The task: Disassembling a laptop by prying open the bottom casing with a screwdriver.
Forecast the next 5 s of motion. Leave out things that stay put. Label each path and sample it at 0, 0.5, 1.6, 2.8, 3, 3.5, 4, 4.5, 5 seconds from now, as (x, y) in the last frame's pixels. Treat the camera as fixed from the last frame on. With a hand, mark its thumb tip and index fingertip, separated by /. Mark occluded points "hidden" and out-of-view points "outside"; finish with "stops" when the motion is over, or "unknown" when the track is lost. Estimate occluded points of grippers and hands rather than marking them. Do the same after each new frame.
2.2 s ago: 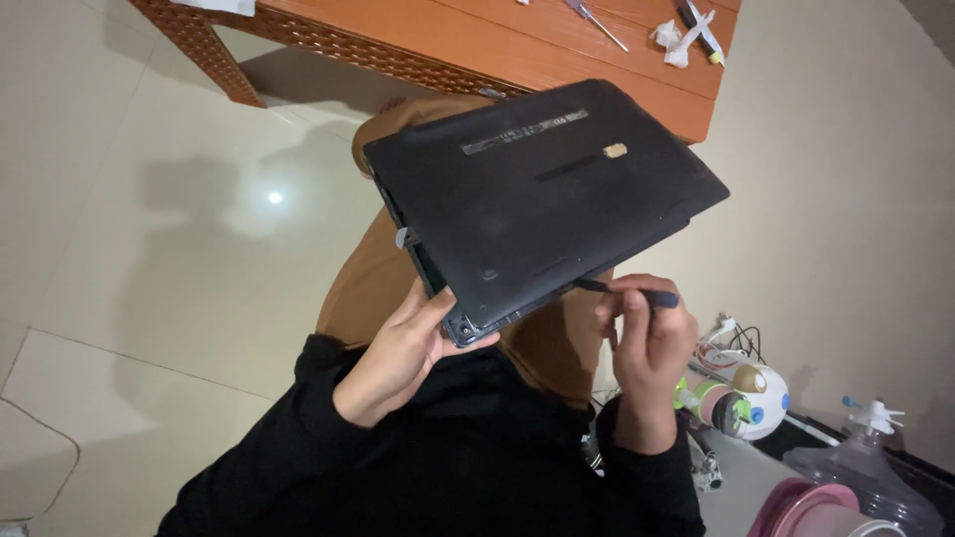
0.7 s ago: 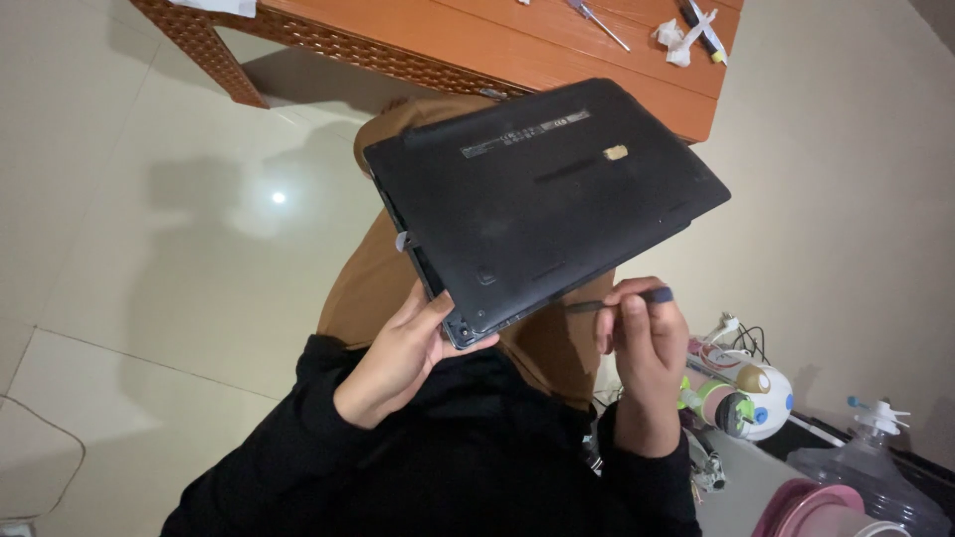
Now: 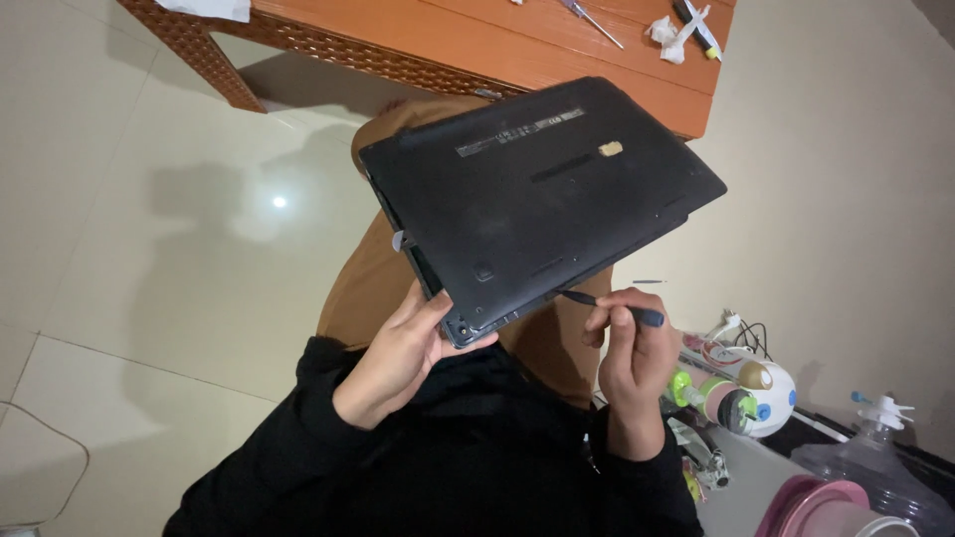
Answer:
black precision screwdriver: (612, 306) (620, 313) (542, 348) (601, 330) (602, 319) (588, 324) (593, 323) (585, 327) (577, 320)
right hand: (626, 305)/(600, 304) (636, 314)/(610, 308) (531, 350)/(528, 336) (619, 345)/(596, 330) (629, 336)/(605, 323) (603, 330)/(589, 323) (590, 329)/(585, 310) (576, 322)/(577, 312) (572, 322)/(570, 309)

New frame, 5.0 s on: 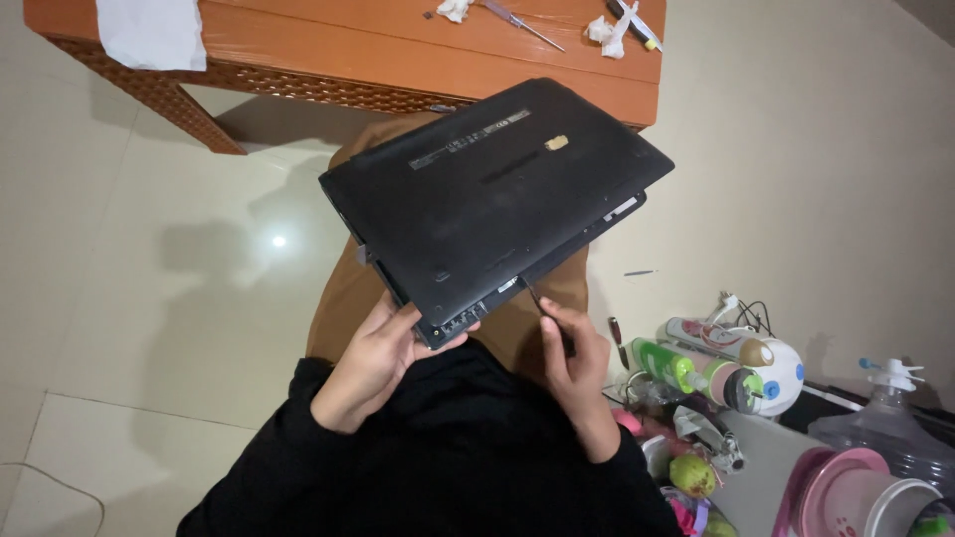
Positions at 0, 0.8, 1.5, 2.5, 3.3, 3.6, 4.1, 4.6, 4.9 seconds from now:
black laptop: (483, 204) (483, 205) (485, 201) (519, 223) (545, 271) (540, 277) (536, 274) (544, 274) (549, 277)
black precision screwdriver: (551, 319) (564, 321) (568, 328) (711, 209) (781, 242) (782, 235) (769, 219) (767, 215) (774, 205)
left hand: (424, 303)/(439, 277) (422, 301)/(437, 275) (415, 295)/(432, 268) (409, 267)/(431, 275) (373, 282)/(415, 320) (367, 270)/(312, 274) (477, 310)/(493, 299) (483, 320)/(468, 310) (481, 332)/(475, 326)
right hand: (546, 322)/(543, 309) (556, 324)/(550, 313) (543, 327)/(533, 322) (666, 233)/(678, 197) (714, 269)/(729, 260) (716, 265)/(726, 262) (706, 249)/(716, 243) (710, 241)/(718, 240) (703, 231)/(727, 229)

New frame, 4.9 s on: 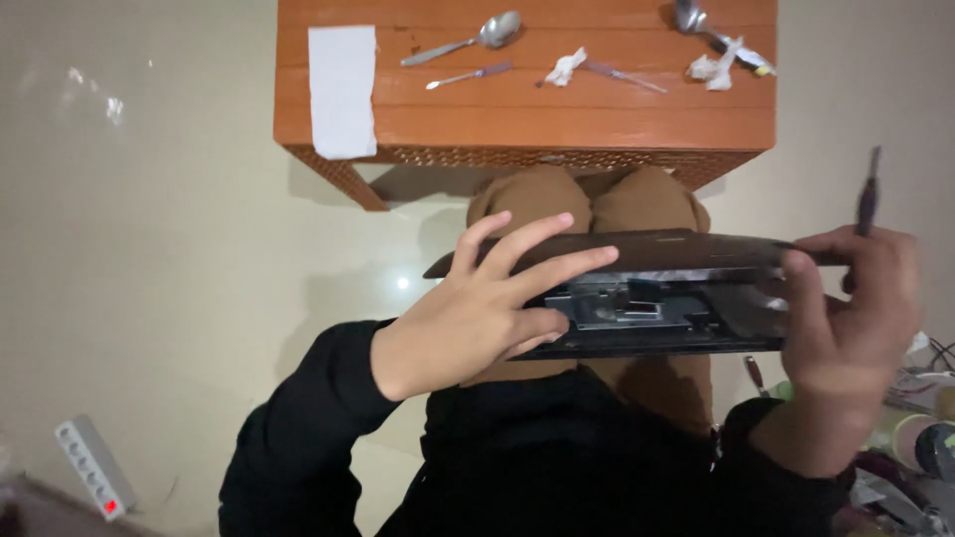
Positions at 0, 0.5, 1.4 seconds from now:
black precision screwdriver: (865, 213) (843, 228) (852, 226)
left hand: (549, 343)/(544, 338) (562, 347)/(553, 334) (549, 339)/(559, 324)
right hand: (783, 246)/(815, 244) (772, 263)/(788, 257) (784, 255)/(794, 253)

